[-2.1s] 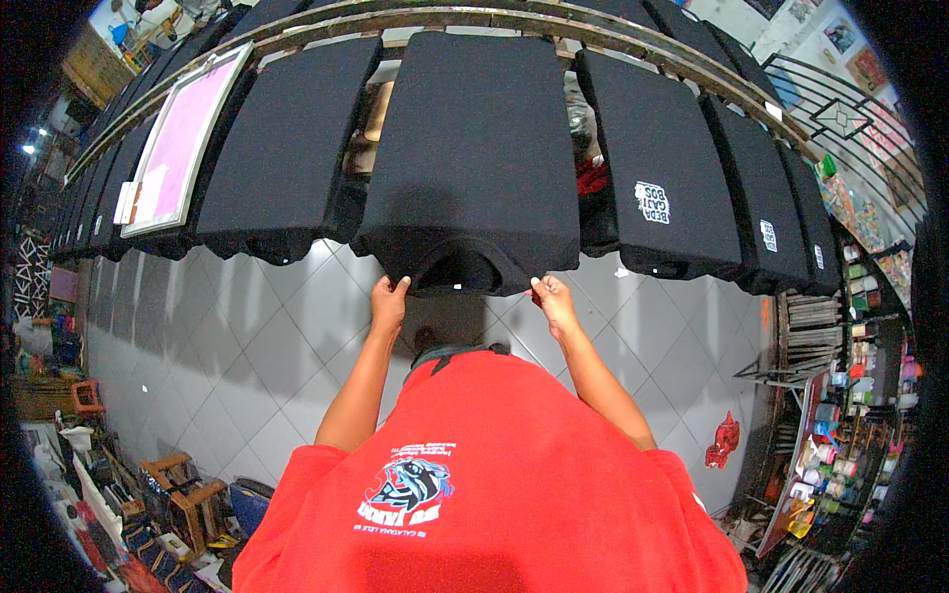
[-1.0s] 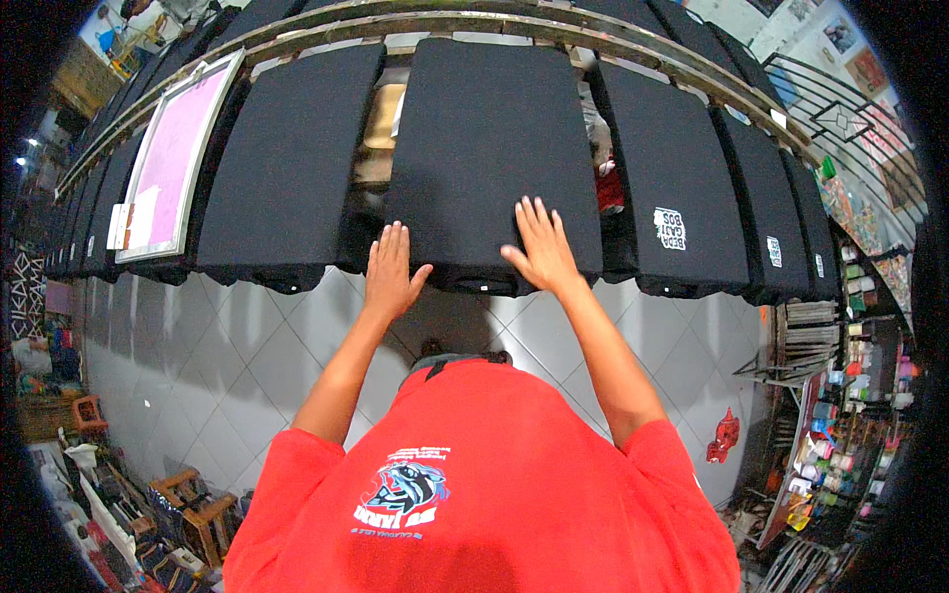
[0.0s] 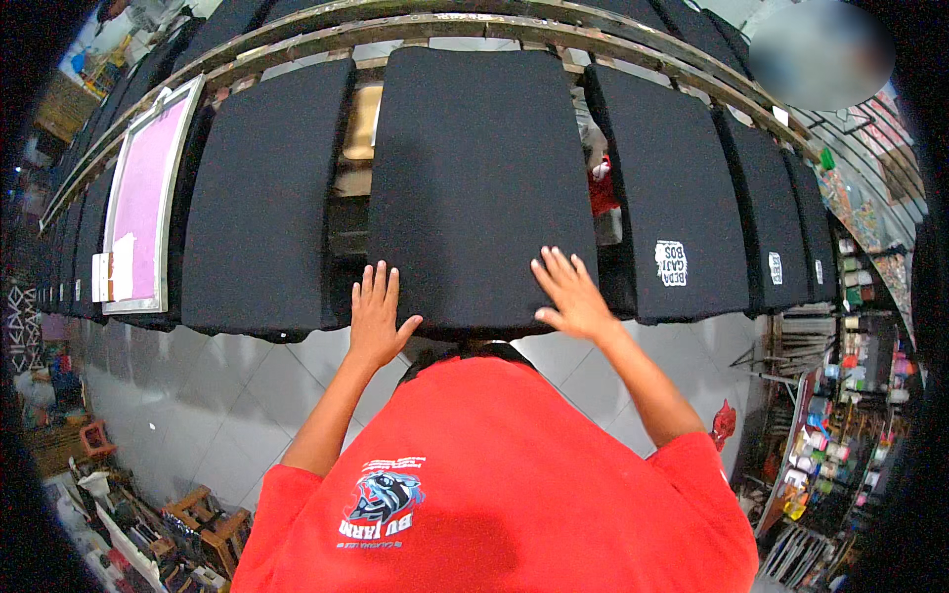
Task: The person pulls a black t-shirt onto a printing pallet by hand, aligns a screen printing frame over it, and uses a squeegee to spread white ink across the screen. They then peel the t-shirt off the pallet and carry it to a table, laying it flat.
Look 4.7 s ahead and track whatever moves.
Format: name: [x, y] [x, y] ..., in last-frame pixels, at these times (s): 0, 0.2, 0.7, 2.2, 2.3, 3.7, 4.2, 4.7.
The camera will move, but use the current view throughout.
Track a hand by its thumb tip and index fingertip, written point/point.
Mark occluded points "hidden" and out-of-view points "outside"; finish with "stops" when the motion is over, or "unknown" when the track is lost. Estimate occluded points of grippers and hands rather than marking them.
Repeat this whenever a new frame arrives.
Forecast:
left hand: [417, 316]/[393, 270] [416, 318]/[390, 272] [367, 304]/[359, 281] [457, 311]/[432, 257] [458, 296]/[432, 243] [398, 389]/[358, 365] [299, 459]/[282, 453] [287, 482]/[281, 482]
right hand: [538, 309]/[542, 257] [523, 205]/[533, 159] [418, 300]/[379, 256] [484, 325]/[512, 272] [483, 325]/[510, 271] [411, 232]/[395, 181] [332, 383]/[298, 331] [219, 284]/[199, 251]

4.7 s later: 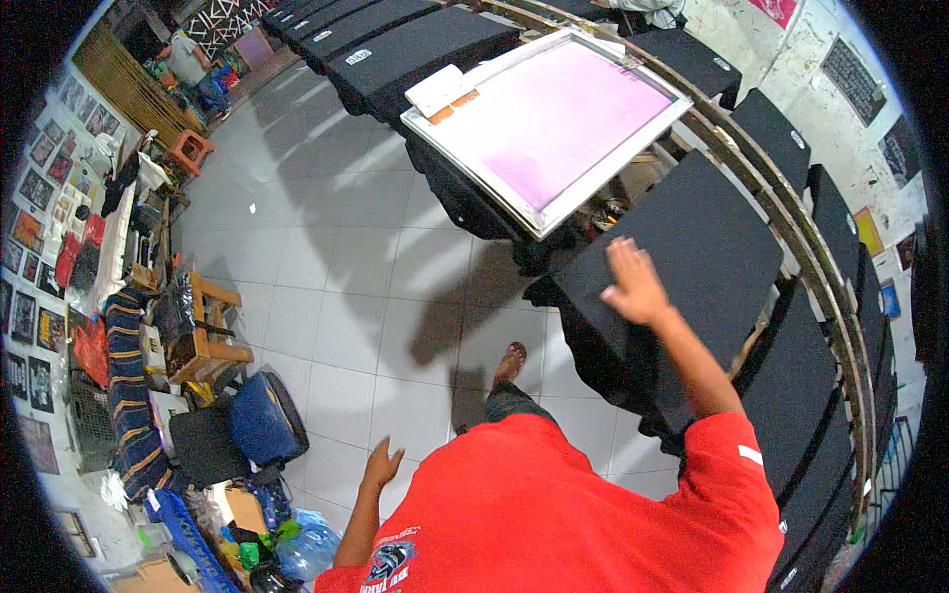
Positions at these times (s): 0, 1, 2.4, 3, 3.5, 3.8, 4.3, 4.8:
pink screen printing frame: [549, 125] [554, 122] [559, 124] [558, 123] [564, 133] [561, 133] [574, 140] [548, 111]
left hand: [402, 450]/[385, 439] [406, 94]/[421, 109] [422, 80]/[442, 99] [424, 78]/[447, 102] [422, 86]/[447, 108] [416, 112]/[431, 124] [421, 116]/[432, 132] [422, 111]/[444, 117]
right hand: [607, 294]/[618, 248] [582, 208]/[592, 216] [601, 218]/[589, 239] [604, 217]/[594, 238] [602, 227]/[594, 239] [585, 240]/[594, 249] [473, 102]/[469, 76] [462, 90]/[455, 85]

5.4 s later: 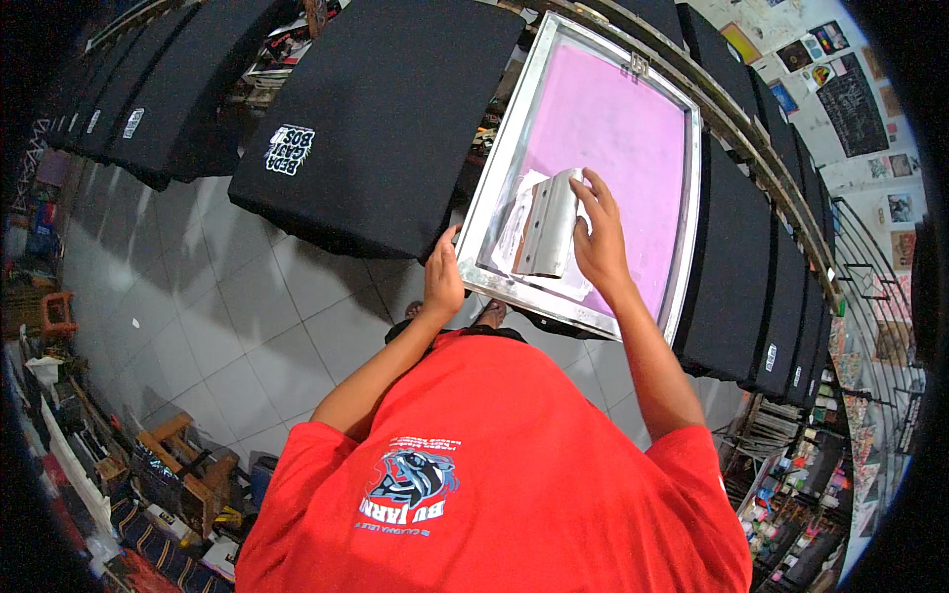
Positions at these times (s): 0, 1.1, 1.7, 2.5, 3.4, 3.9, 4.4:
metal-handled squeegee: [549, 225] [604, 180] [539, 217] [586, 205] [649, 257] [578, 192] [556, 207]
left hand: [447, 243]/[458, 227] [460, 236]/[458, 249] [456, 234]/[457, 245] [457, 232]/[451, 238] [470, 221]/[467, 225] stops
right hand: [583, 224]/[572, 183] [607, 192]/[607, 163] [556, 221]/[542, 219] [618, 210]/[600, 196] [660, 267]/[652, 253] [602, 211]/[596, 201] [576, 226]/[572, 216]

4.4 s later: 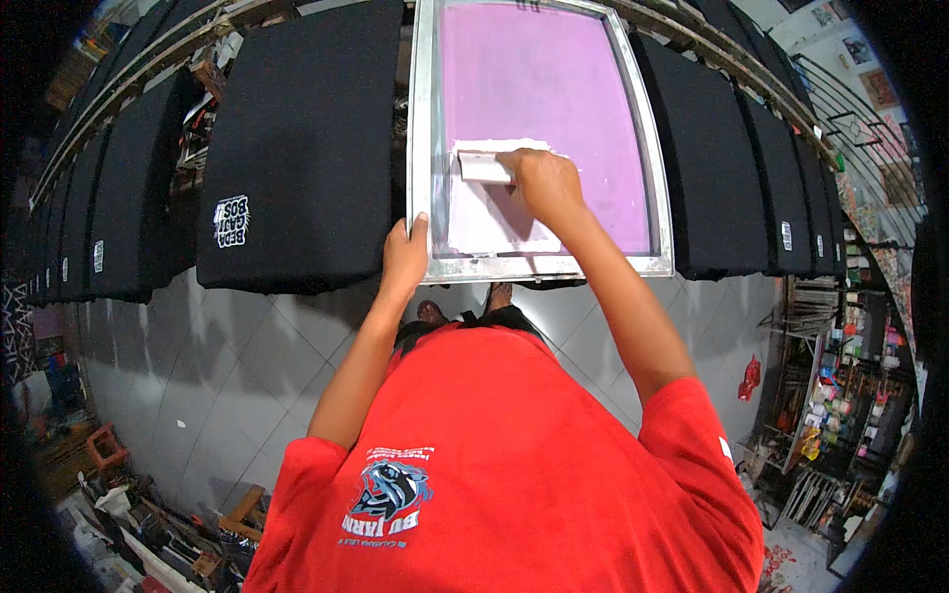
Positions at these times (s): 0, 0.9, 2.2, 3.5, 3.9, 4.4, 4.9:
metal-handled squeegee: [495, 168] [497, 151] [500, 176] [604, 193] [683, 214] [700, 230] [701, 241]
right hand: [521, 179]/[513, 170] [526, 156]/[523, 156] [524, 186]/[523, 180] [615, 203]/[613, 183] [703, 222]/[685, 207] [716, 235]/[700, 219] [723, 247]/[705, 221]

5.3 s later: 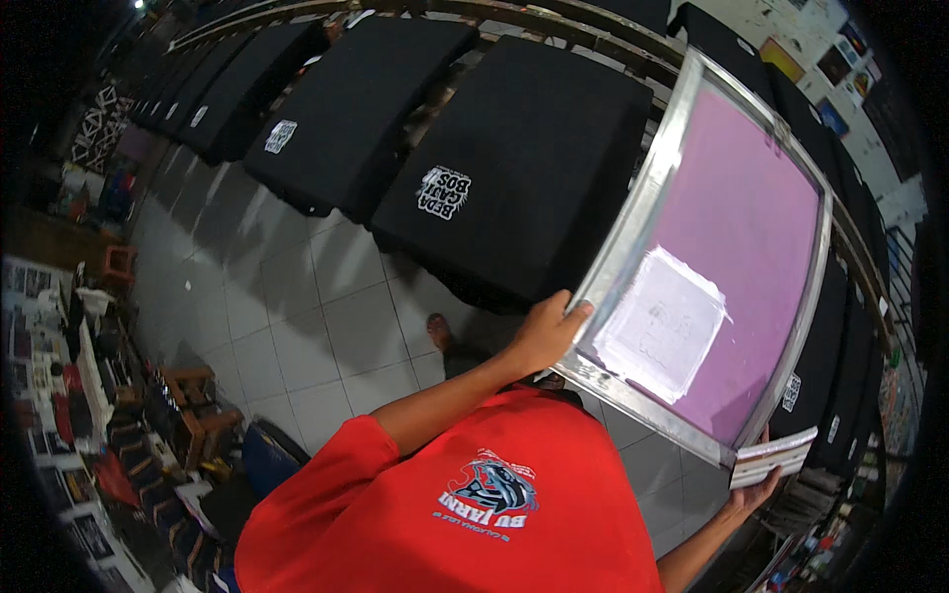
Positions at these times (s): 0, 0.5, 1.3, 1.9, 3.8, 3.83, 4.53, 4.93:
pink screen printing frame: [719, 267] [707, 276] [717, 289] [717, 286] [707, 287] stops
metal-handled squeegee: [773, 457] [768, 437] [757, 426] [752, 429] [665, 313] [661, 326] [674, 295] [636, 385]
right hand: [780, 466]/[768, 433] [779, 444]/[772, 421] [767, 437]/[761, 419] [762, 438]/[755, 420] [674, 329]/[680, 323] [665, 342]/[675, 337] [688, 307]/[690, 299] [642, 399]/[655, 393]

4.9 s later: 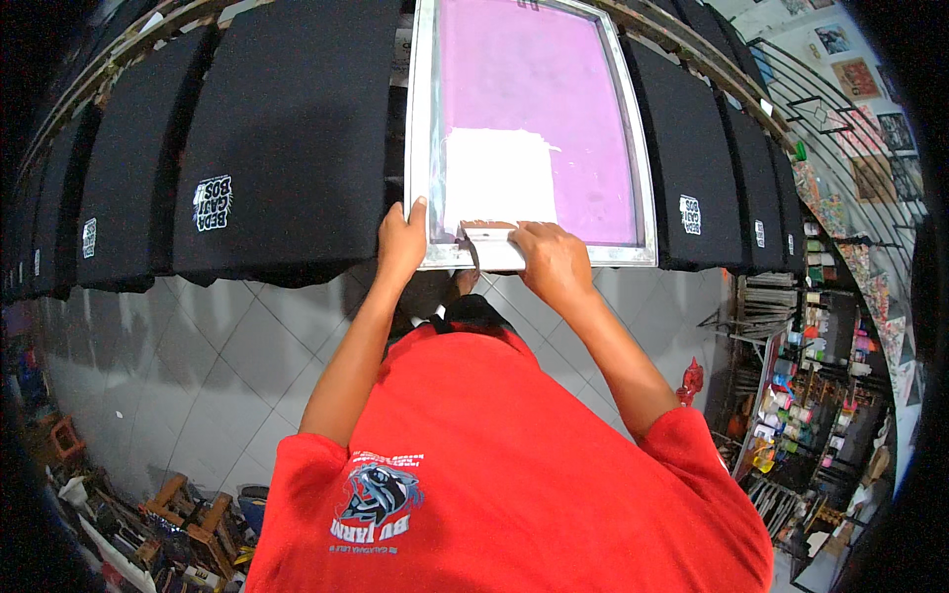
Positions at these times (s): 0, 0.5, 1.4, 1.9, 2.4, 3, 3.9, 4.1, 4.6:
pink screen printing frame: [528, 122] [527, 121] [530, 114] [528, 114] [533, 118] [538, 117] [503, 116] [500, 107] [298, 189]
metal-handled squeegee: [500, 245] [498, 136] [546, 201] [584, 176] [671, 168] [674, 185] [628, 133] [616, 130] [515, 158]
left hand: [419, 199]/[412, 212] [419, 199]/[411, 212] [415, 197]/[409, 209] [403, 202]/[401, 216] [404, 200]/[406, 213] [405, 203]/[407, 215] [398, 301]/[390, 294] [386, 293]/[375, 290] [301, 381]/[289, 379]
right hand: [516, 255]/[525, 243] [519, 144]/[517, 132] [558, 222]/[559, 202] [595, 184]/[579, 166] [693, 169]/[667, 158] [694, 184]/[673, 172] [651, 133]/[616, 115] [634, 130]/[603, 117] [536, 142]/[503, 139]

